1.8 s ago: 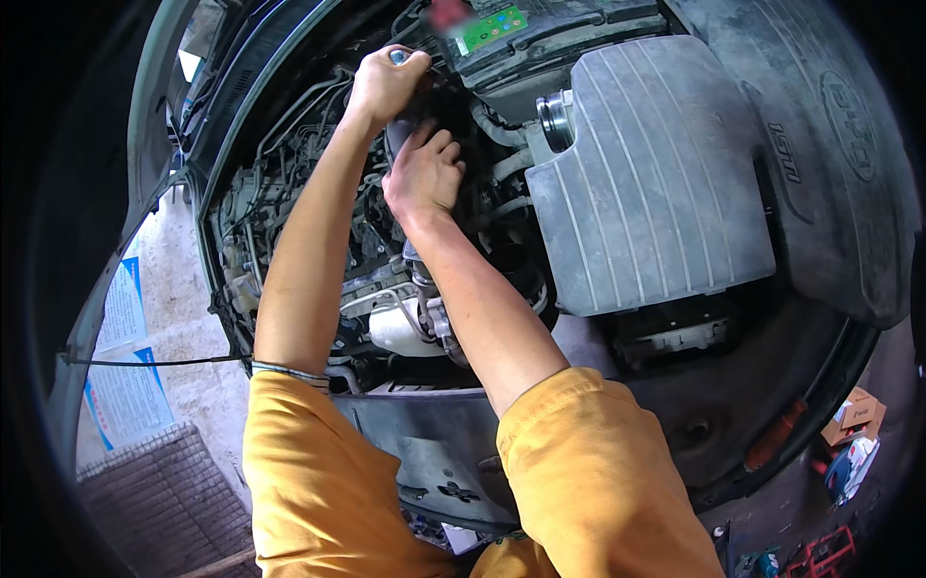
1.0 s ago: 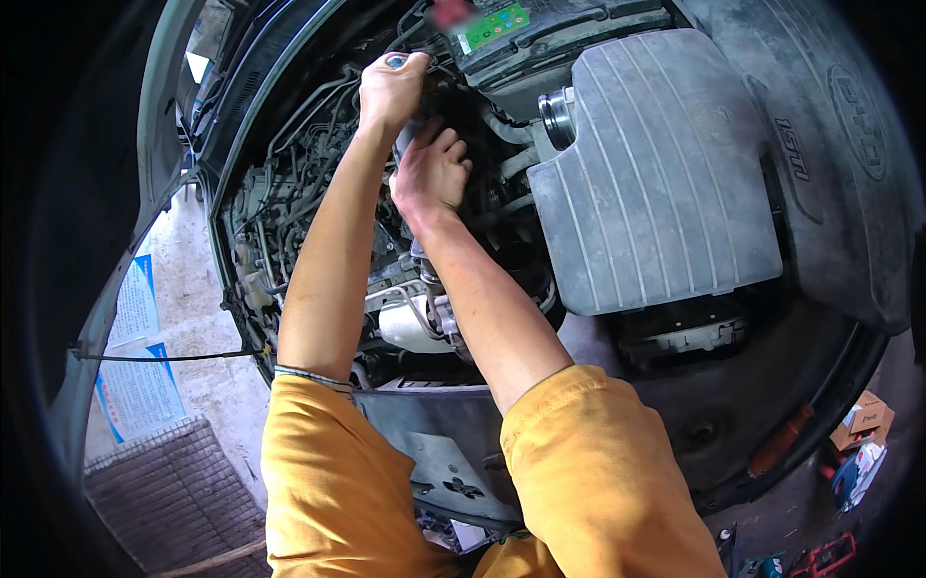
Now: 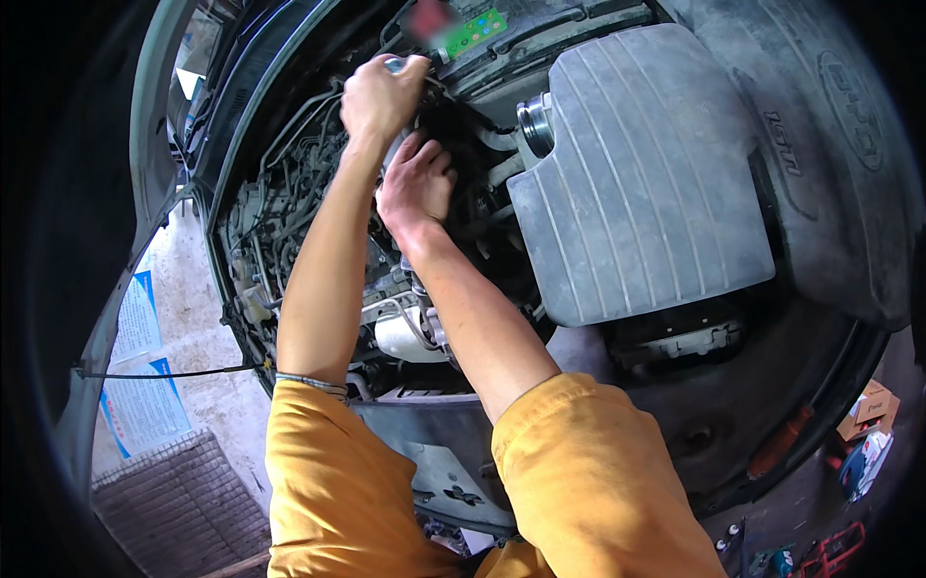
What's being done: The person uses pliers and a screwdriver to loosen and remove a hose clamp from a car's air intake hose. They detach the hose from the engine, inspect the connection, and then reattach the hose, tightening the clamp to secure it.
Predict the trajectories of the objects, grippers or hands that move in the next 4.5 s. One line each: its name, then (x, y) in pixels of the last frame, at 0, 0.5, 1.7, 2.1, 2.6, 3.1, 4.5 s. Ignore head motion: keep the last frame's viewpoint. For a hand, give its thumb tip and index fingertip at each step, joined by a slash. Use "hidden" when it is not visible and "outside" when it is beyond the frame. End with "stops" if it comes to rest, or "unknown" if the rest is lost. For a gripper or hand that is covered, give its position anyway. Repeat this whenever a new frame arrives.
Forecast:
orange-handled screwdriver: (395, 68) (299, 194) (307, 217) (341, 165) (402, 65) (398, 76) (376, 83)
left hand: (419, 60)/(412, 71) (287, 224)/(298, 206) (305, 237)/(314, 222) (345, 217)/(351, 190) (417, 129)/(391, 146) (406, 120)/(420, 141) (403, 122)/(422, 130)
right hand: (404, 168)/(429, 132) (397, 181)/(434, 128) (425, 132)/(442, 110) (326, 184)/(365, 151) (433, 77)/(422, 66) (409, 79)/(406, 70) (377, 92)/(374, 76)

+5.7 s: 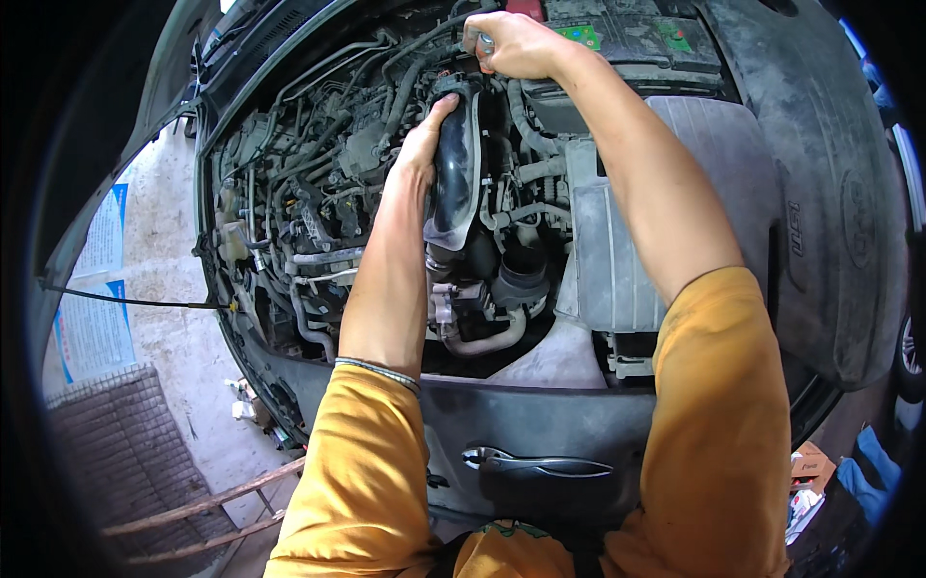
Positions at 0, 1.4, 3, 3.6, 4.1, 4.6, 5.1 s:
orange-handled screwdriver: (485, 48) (471, 49) (408, 86) (424, 74) (439, 55) (453, 36) (468, 19)
left hand: (456, 97)/(467, 115) (457, 99)/(463, 125) (479, 106)/(481, 126) (488, 106)/(481, 128) (452, 111)/(451, 110) (451, 107)/(453, 129) (457, 105)/(454, 128)
right hand: (485, 55)/(474, 46) (470, 61)/(465, 46) (391, 87)/(402, 73) (408, 81)/(419, 69) (391, 89)/(396, 75) (406, 17)/(417, 4) (463, 26)/(463, 13)

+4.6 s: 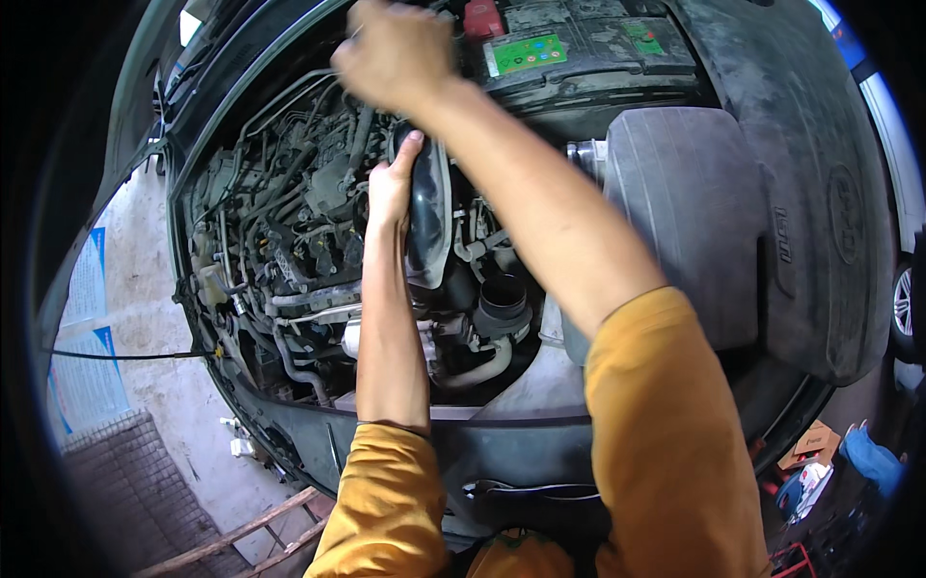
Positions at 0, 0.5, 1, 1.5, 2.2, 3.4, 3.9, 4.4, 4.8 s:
orange-handled screwdriver: (406, 63) (420, 43) (400, 58) (416, 51) (404, 59) (357, 117) (372, 120) (372, 109) (379, 91)
left hand: (411, 138)/(416, 159) (416, 136)/(416, 158) (409, 138)/(409, 163) (416, 140)/(414, 164) (418, 134)/(418, 158) (474, 204)/(410, 181) stops
right hand: (352, 49)/(363, 33) (415, 50)/(414, 36) (408, 68)/(400, 55) (414, 70)/(410, 59) (403, 68)/(408, 54) (345, 102)/(347, 97) (365, 107)/(360, 101) (358, 82)/(358, 81) (356, 66)/(369, 64)

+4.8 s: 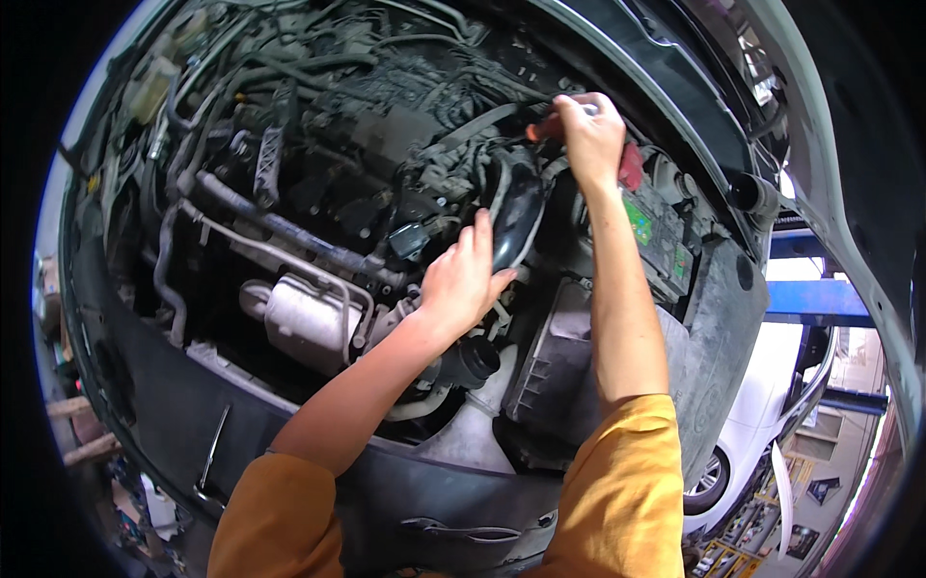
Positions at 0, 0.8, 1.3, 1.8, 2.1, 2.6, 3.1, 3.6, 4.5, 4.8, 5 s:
orange-handled screwdriver: (544, 130) (529, 124) (516, 183) (523, 177) (521, 171) (516, 147) hidden hidden (499, 138) stops
orange-handled screwdriver: hidden hidden hidden hidden hidden hidden (598, 532) (625, 476) (677, 252) (618, 180) (610, 179)
left hand: (510, 274)/(478, 209) (510, 278)/(479, 214) (510, 280)/(479, 216) (507, 280)/(479, 216) (508, 277)/(478, 212) (498, 236)/(479, 191) (498, 135)/(499, 131) (515, 134)/(504, 133) (515, 116)/(515, 130) stops
right hand: (563, 100)/(563, 106) (510, 114)/(521, 112) (500, 164)/(520, 160) (511, 161)/(525, 158) (508, 156)/(523, 151) (495, 138)/(513, 136) (486, 168)/(490, 171) (600, 509)/(624, 504) (661, 245)/(664, 229) (609, 189)/(602, 168) (603, 185)/(597, 167)

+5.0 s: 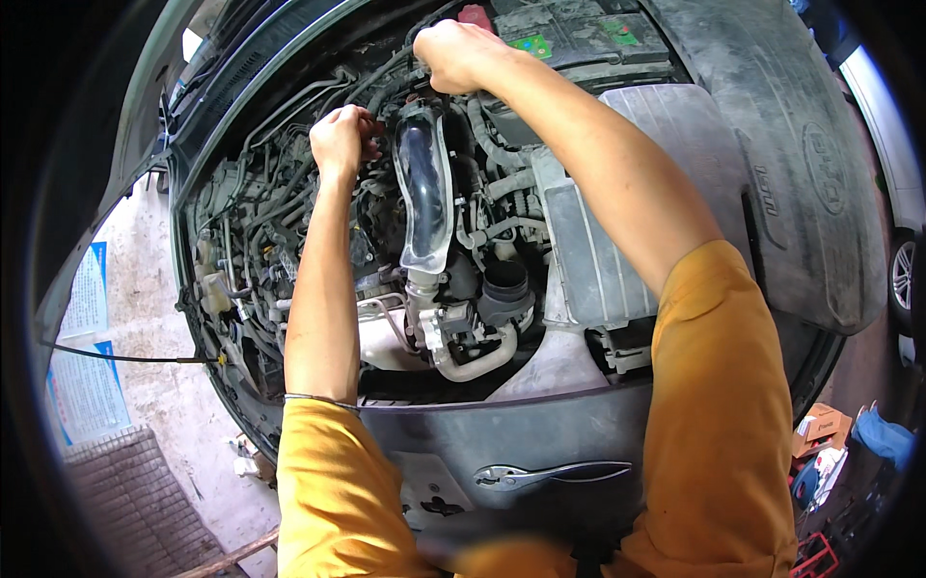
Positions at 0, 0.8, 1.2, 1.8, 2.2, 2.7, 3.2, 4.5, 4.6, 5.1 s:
orange-handled screwdriver: (370, 130) (366, 125) (366, 117) (378, 98) (397, 98) hidden hidden hidden hidden hidden
orange-handled screwdriver: (425, 66) (403, 80) (410, 68) (420, 87) (425, 89) (412, 84) (405, 64) (409, 71) (413, 73) (399, 88)
left hand: (354, 114)/(372, 116) (350, 102)/(368, 108) (355, 92)/(366, 92) (382, 59)/(386, 65) (389, 60)/(391, 60) (403, 55)/(400, 49) (415, 67)/(405, 49) (411, 67)/(411, 55) (414, 63)/(414, 53) (420, 55)/(415, 54)
right hand: (447, 69)/(435, 63) (416, 87)/(411, 78) (412, 81)/(412, 60) (432, 72)/(434, 48) (439, 66)/(443, 46) (418, 79)/(421, 44) (399, 90)/(415, 44) (391, 120)/(426, 106) (387, 147)/(427, 113) (412, 162)/(448, 108)

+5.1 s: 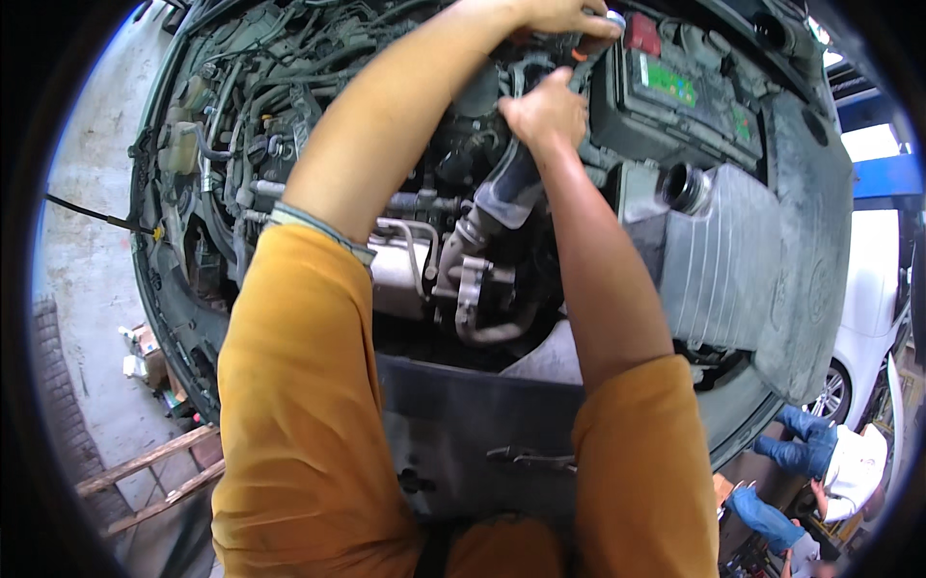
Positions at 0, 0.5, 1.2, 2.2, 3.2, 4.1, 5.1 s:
orange-handled screwdriver: hidden hidden hidden hidden hidden (514, 40) (312, 325)
orange-handled screwdriver: (590, 43) (588, 44) (592, 45) (599, 49) (604, 34) (604, 59) (538, 50)
left hand: (620, 33)/(599, 23) (622, 38)/(599, 24) (628, 39)/(600, 26) (644, 15)/(614, 12) (615, 34)/(591, 24) outside/(557, 6) (455, 469)/(411, 459)
right hand: (512, 105)/(572, 80) (514, 103)/(569, 81) (519, 87)/(539, 74) (514, 77)/(532, 57) (561, 43)/(605, 51) (593, 48)/(607, 57) (576, 78)/(585, 45)

